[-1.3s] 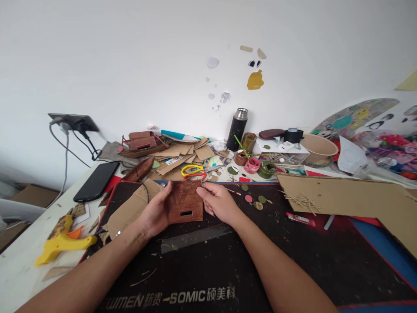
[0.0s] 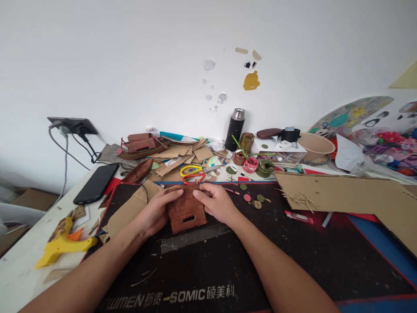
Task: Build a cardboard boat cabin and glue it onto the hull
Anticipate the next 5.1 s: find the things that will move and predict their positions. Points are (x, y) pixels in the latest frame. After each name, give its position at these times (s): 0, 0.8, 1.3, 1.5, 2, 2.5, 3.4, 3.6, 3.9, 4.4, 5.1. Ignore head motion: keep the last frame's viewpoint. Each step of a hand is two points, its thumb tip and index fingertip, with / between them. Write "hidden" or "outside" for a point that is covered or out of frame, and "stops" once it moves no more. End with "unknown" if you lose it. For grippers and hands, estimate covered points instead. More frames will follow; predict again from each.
brown cardboard cabin panel with window slots: (186, 209) (187, 208) (187, 209) (188, 210) (185, 224) (189, 222) (192, 215) (192, 215) (192, 216) (188, 201) (191, 189)
left hand: (187, 192)/(189, 187) (190, 193)/(186, 186) (188, 196)/(183, 189) (191, 198)/(188, 192) (182, 200)/(181, 202) (181, 202)/(189, 201) (189, 198)/(188, 191) (187, 200)/(188, 190) (185, 200)/(185, 196) (180, 190)/(176, 189) (181, 187)/(175, 187)
right hand: (191, 191)/(195, 197) (191, 191)/(194, 197) (191, 193)/(191, 198) (192, 194)/(195, 201) (186, 200)/(197, 207) (190, 193)/(195, 205) (190, 197)/(200, 205) (190, 197)/(198, 205) (190, 197)/(197, 205) (188, 196)/(191, 201) (187, 196)/(197, 205)

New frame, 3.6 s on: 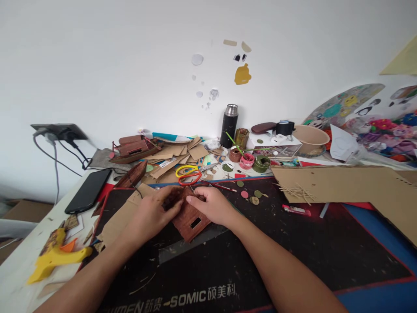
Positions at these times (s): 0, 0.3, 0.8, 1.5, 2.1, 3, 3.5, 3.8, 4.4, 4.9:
brown cardboard cabin panel with window slots: (190, 217) (189, 217) (185, 202) (186, 190) (190, 186) (189, 187) (186, 187) (182, 185) (181, 186) (191, 186)
left hand: (183, 201)/(184, 191) (182, 202)/(181, 197) (175, 192)/(172, 191) (176, 189)/(170, 189) (179, 190)/(172, 183) (174, 187)/(171, 189) (173, 182)/(172, 183) (170, 183)/(164, 188) (173, 186)/(169, 188) (185, 197)/(181, 200)
right hand: (186, 198)/(195, 206) (186, 199)/(194, 206) (184, 198)/(188, 202) (183, 198)/(193, 206) (186, 192)/(196, 200) (184, 196)/(196, 205) (183, 196)/(195, 204) (192, 184)/(199, 191) (190, 189)/(192, 193) (183, 199)/(187, 201)

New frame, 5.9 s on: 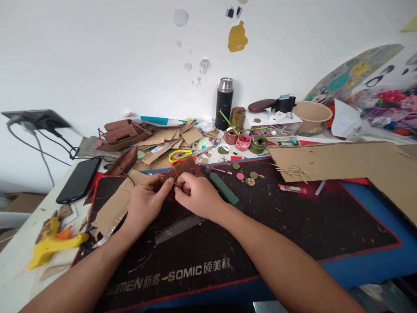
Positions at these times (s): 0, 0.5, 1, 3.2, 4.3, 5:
brown cardboard cabin panel with window slots: (182, 169) (182, 169) (152, 160) (170, 185) (173, 197) (174, 203)
left hand: (174, 179)/(172, 188) (176, 178)/(173, 185) (137, 161)/(135, 169) unknown
right hand: (176, 190)/(181, 192) (175, 189)/(180, 191) (166, 205)/(175, 204) (179, 183)/(185, 188) (171, 179)/(178, 184) (170, 184)/(178, 191)

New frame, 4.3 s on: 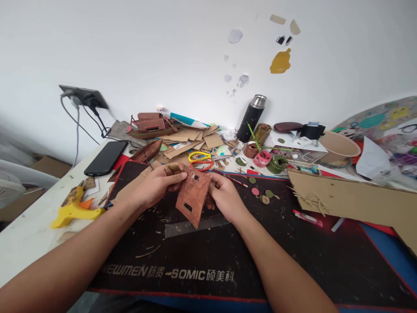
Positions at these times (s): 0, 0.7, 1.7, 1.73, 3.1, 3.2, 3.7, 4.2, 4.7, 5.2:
brown cardboard cabin panel with window slots: (194, 196) (193, 202) (195, 205) (194, 204) (189, 199) (190, 199) (191, 188) (202, 175) (198, 175) (190, 161)
left hand: (191, 175)/(188, 175) (194, 180)/(190, 180) (195, 183)/(192, 183) (195, 183)/(192, 183) (189, 175)/(184, 174) (189, 176)/(184, 174) (188, 169)/(181, 170) (196, 187)/(198, 174) (190, 184)/(190, 176) (179, 164)/(173, 165)
right hand: (198, 179)/(199, 184) (194, 183)/(197, 191) (194, 185)/(197, 187) (194, 185)/(197, 187) (217, 155)/(219, 170) (211, 162)/(212, 175) (202, 173)/(203, 182) (212, 167)/(211, 175) (204, 173)/(205, 180) (210, 168)/(209, 177)

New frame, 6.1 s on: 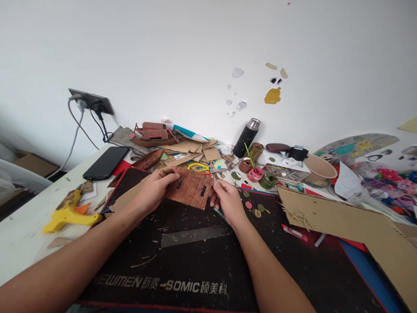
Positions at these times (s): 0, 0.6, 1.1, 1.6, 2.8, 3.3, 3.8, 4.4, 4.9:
brown cardboard cabin panel with window slots: (190, 187) (193, 188) (192, 181) (189, 180) (184, 179) (183, 178) (183, 174) (194, 184) (198, 180)
left hand: (184, 176)/(181, 176) (187, 174)/(186, 174) (188, 175)/(185, 171) (179, 165)/(179, 169) (176, 165)/(171, 169) (175, 165)/(170, 169) (171, 164)/(168, 167) (182, 167)/(183, 175) (197, 187)/(195, 190)
right hand: (211, 180)/(210, 188) (208, 181)/(207, 188) (206, 184)/(206, 191) (198, 192)/(202, 200) (209, 180)/(208, 206) (206, 182)/(201, 195) (202, 187)/(201, 198) (200, 188)/(201, 200) (204, 185)/(202, 196)

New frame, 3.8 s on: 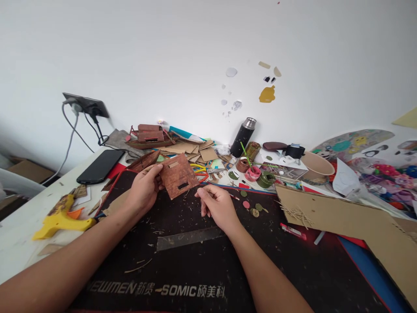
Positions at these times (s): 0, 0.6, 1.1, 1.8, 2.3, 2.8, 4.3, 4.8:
brown cardboard cabin panel with window slots: (178, 176) (189, 185) (193, 181) (186, 184) (194, 192) (194, 188) (200, 180) (198, 181)
brown cardboard boat hull: (144, 162) (144, 162) (144, 162) (144, 162) (144, 162) (144, 162) (149, 158) (159, 144)
left hand: (166, 165)/(163, 169) (175, 168)/(178, 177) (191, 188)/(190, 191) (177, 170)/(179, 170) unknown
right hand: (197, 187)/(197, 198) (195, 189)/(197, 201) (199, 186)/(198, 196) (195, 190)/(198, 200) (211, 182)/(208, 195) (208, 183)/(204, 192) (216, 178)/(208, 184) (215, 178)/(208, 186)

